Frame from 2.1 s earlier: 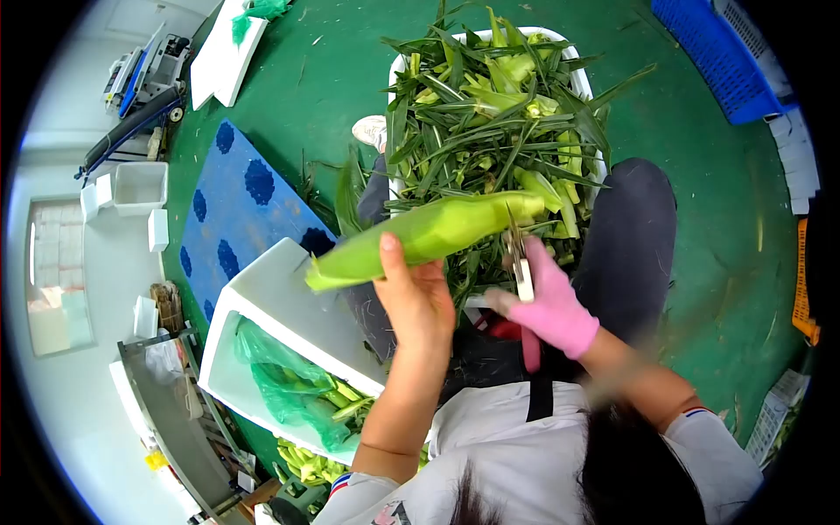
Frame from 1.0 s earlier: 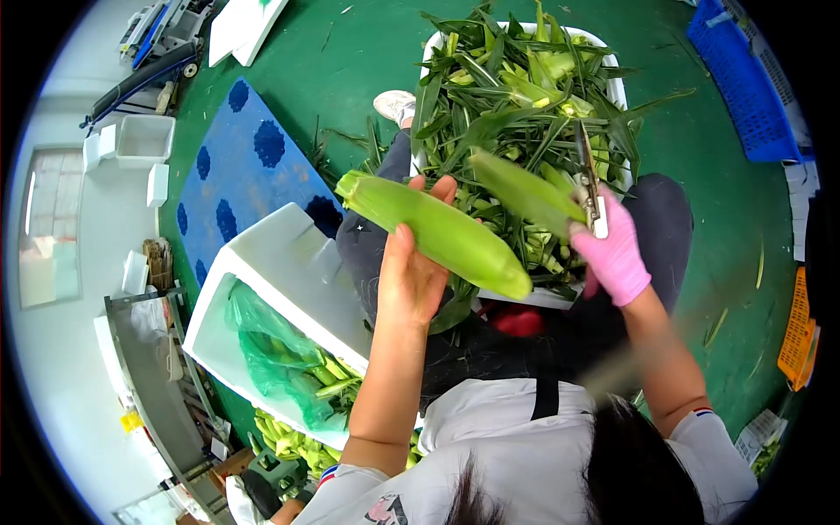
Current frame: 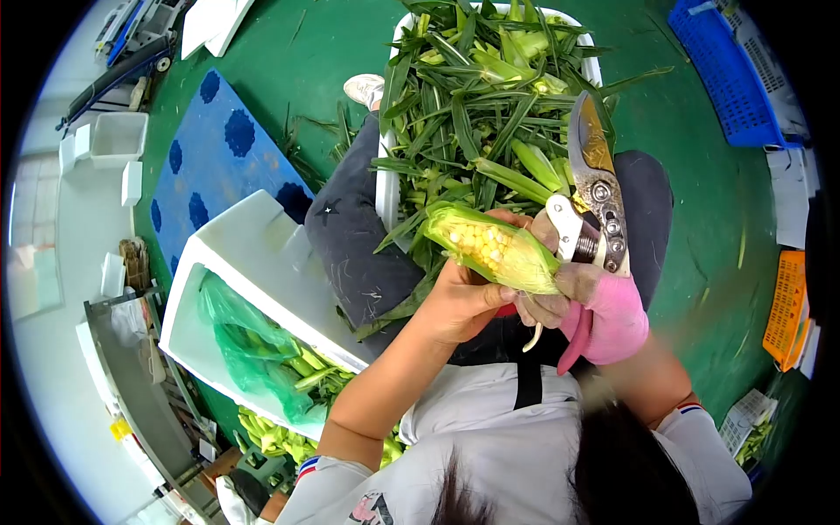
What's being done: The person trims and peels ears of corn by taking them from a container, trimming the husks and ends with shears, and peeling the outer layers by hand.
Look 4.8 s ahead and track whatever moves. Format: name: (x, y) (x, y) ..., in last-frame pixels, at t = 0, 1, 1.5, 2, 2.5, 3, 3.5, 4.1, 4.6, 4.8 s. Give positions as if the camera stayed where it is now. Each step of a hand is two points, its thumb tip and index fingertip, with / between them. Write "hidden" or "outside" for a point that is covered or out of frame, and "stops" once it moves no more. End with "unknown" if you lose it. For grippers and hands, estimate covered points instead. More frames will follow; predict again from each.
pruning shears: (598, 197) (487, 212) (446, 218) (453, 298) (514, 143) (641, 150) (626, 190) (527, 196) (540, 218) (578, 241)
ear of corn: (491, 249) (314, 487) hidden hidden hidden hidden hidden hidden hidden hidden
ear of corn: hidden hidden hidden (285, 332) (427, 164) (478, 142) (546, 136) (411, 211) (452, 247) (463, 241)
left hand: (514, 292)/(509, 214) (325, 494)/(331, 491) (326, 313)/(312, 318) (315, 340)/(300, 344) (425, 250)/(378, 198) (454, 197)/(440, 146) (544, 200)/(535, 160) (431, 211)/(392, 177) (474, 264)/(454, 219) (486, 255)/(467, 214)
right hand: (562, 280)/(540, 246) (473, 90)/(469, 59) (442, 252)/(444, 211) (450, 319)/(442, 285) (517, 207)/(514, 128) (634, 192)/(633, 161) (595, 225)/(610, 187) (520, 240)/(530, 165) (545, 269)/(540, 249) (573, 295)/(557, 271)

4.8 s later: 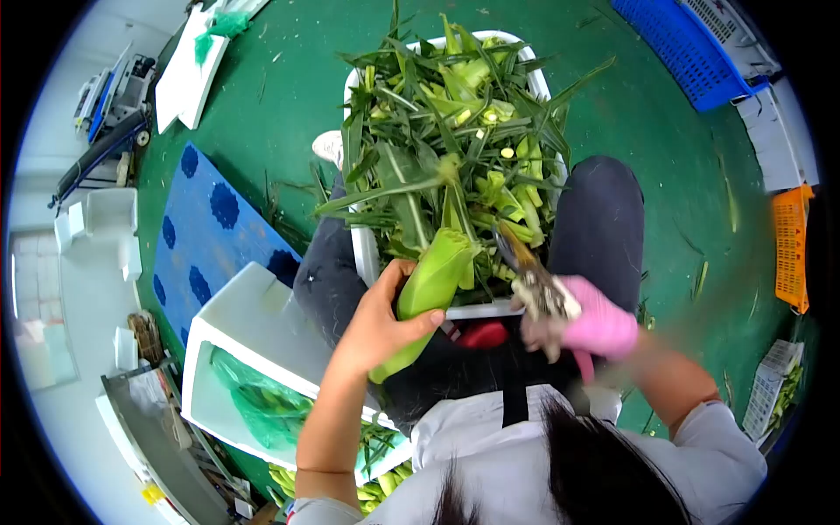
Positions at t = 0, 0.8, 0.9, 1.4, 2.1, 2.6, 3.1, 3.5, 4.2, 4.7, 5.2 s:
pruning shears: (533, 280) (535, 296) (514, 325) (525, 242) (461, 280) (512, 236) (375, 502) (427, 363) (422, 359) (484, 243) (567, 146)
ear of corn: (423, 299) (437, 333) (445, 341) (457, 298) (393, 326) (437, 317) (311, 443) hidden hidden hidden hidden
ear of corn: hidden hidden hidden hidden hidden hidden hidden hidden (274, 420) (409, 275) (482, 213)
left hand: (444, 310)/(425, 272) (426, 372)/(433, 307) (428, 375)/(448, 316) (440, 310)/(436, 262) (406, 358)/(382, 366) (367, 324)/(407, 345) (329, 479)/(351, 450) (326, 505)/(329, 506) (310, 435)/(288, 429) (406, 358)/(395, 301) (468, 281)/(440, 219)
right hand: (533, 334)/(518, 310) (548, 343)/(522, 293) (533, 374)/(504, 320) (500, 298)/(495, 280) (425, 343)/(416, 298) (514, 283)/(461, 240) (386, 500)/(334, 487) (410, 366)/(411, 347) (416, 378)/(410, 336) (494, 289)/(476, 221) (544, 193)/(535, 157)

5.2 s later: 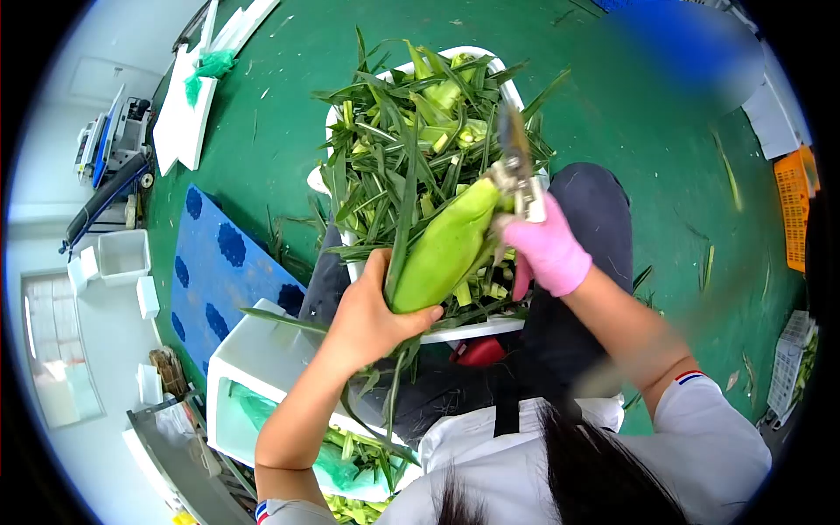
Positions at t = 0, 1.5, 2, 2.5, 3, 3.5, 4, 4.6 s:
pruning shears: (518, 171) (470, 277) (504, 314) (481, 273) (482, 260) (502, 238) (468, 270) (512, 235)
ear of corn: (444, 247) (413, 281) (395, 314) (407, 318) (401, 328) (420, 314) (430, 336) (437, 314)
left hand: (433, 311)/(407, 256) (427, 318)/(392, 269) (413, 324)/(391, 278) (395, 333)/(405, 290) (373, 327)/(417, 294) (436, 339)/(406, 294) (444, 359)/(425, 304) (379, 319)/(405, 325)
right hand: (498, 222)/(489, 186) (479, 325)/(472, 253) (492, 370)/(485, 338) (472, 334)/(483, 320) (475, 320)/(473, 303) (479, 299)/(479, 283) (468, 326)/(453, 308) (489, 294)/(480, 266)

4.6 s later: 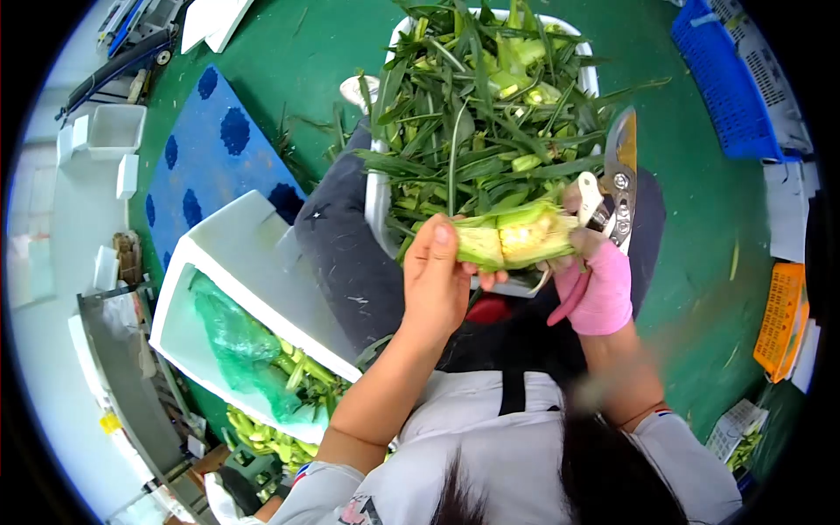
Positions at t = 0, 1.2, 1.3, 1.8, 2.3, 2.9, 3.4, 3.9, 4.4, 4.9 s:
pruning shears: (616, 186) (547, 318) (542, 302) (507, 293) (444, 321) (570, 86) (733, 37) (663, 85) (552, 162) (469, 205)
ear of corn: (512, 239) (466, 246) (406, 231) (325, 251) (378, 235) (464, 297) (425, 320) (418, 306) (385, 306) (423, 296)
pale green corn husk: hidden hidden hidden hidden hidden (590, 187) (734, 31) (668, 52) (588, 83) (488, 131)
left hand: (444, 223)/(467, 241) (426, 233)/(503, 222) (396, 256)/(468, 216) (362, 304)/(384, 247) (349, 249)/(402, 231) (382, 280)/(483, 284) (365, 344)/(445, 336) (347, 341)/(449, 320) (331, 335)/(419, 309) (369, 350)/(412, 277)
right hand: (576, 236)/(566, 206) (516, 324)/(527, 298) (496, 308)/(508, 285) (471, 317)/(473, 280) (436, 330)/(422, 299) (603, 131)/(555, 107) (746, 53)/(739, 46) (701, 84)/(693, 58) (585, 120)/(555, 118) (426, 288)/(444, 220)

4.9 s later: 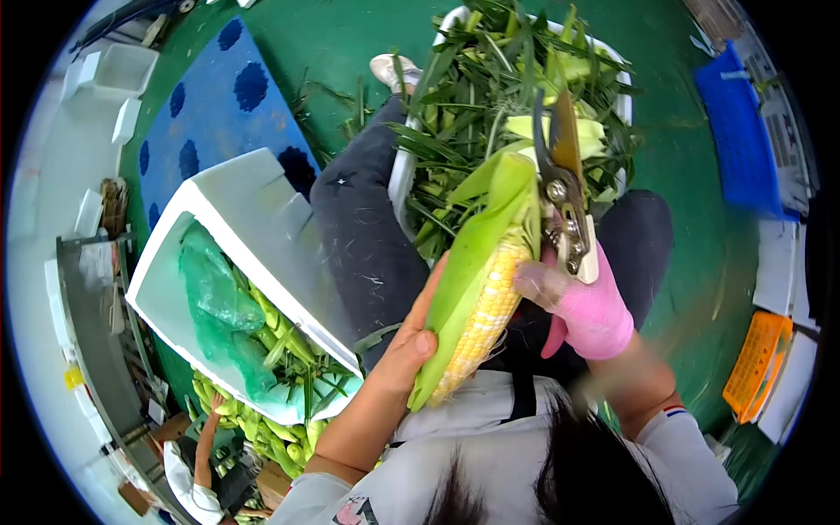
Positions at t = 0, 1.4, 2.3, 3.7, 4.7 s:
pruning shears: (562, 197) hidden (390, 391) (327, 372) (329, 368)
ear of corn: (479, 282) (278, 509) (286, 503) (269, 495) (268, 462)
left hand: (427, 335)/(456, 262) (288, 513)/(279, 501) (283, 505)/(286, 496) (280, 508)/(283, 496) (272, 473)/(272, 457)
right hand: (518, 271)/(519, 207) (460, 256)/(449, 253) (403, 414)/(381, 381) (341, 383)/(339, 384) (337, 372)/(332, 373)

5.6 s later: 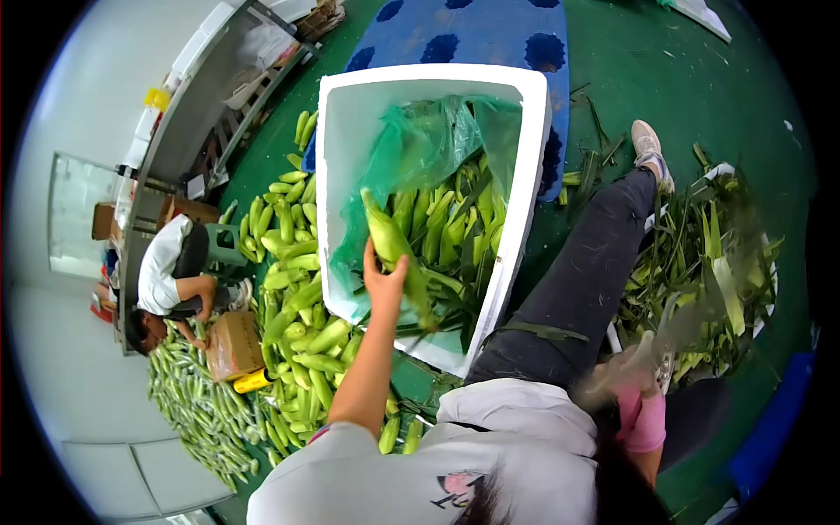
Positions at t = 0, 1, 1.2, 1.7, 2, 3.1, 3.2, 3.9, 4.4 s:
pruning shears: (655, 354) (741, 350) (758, 338) (761, 370) (710, 349) (742, 372) (750, 371) (732, 386) (755, 374)
ear of corn: (392, 249) (697, 342) (708, 335) (726, 225) (730, 261) (713, 286) (711, 301) (714, 355) (724, 351)
left hand: (407, 257)/(377, 234) (679, 368)/(699, 320) (710, 346)/(711, 309) (734, 225)/(729, 208) (740, 271)/(735, 242) (714, 262)/(717, 265) (713, 268)/(719, 281) (718, 352)/(704, 344) (720, 293)/(723, 311)
right hand: (646, 377)/(626, 353) (725, 359)/(724, 342) (742, 352)/(751, 328) (748, 375)/(746, 355) (700, 369)/(692, 345) (726, 377)/(724, 363) (735, 376)/(734, 361) (713, 380)/(725, 363) (745, 383)/(746, 358)

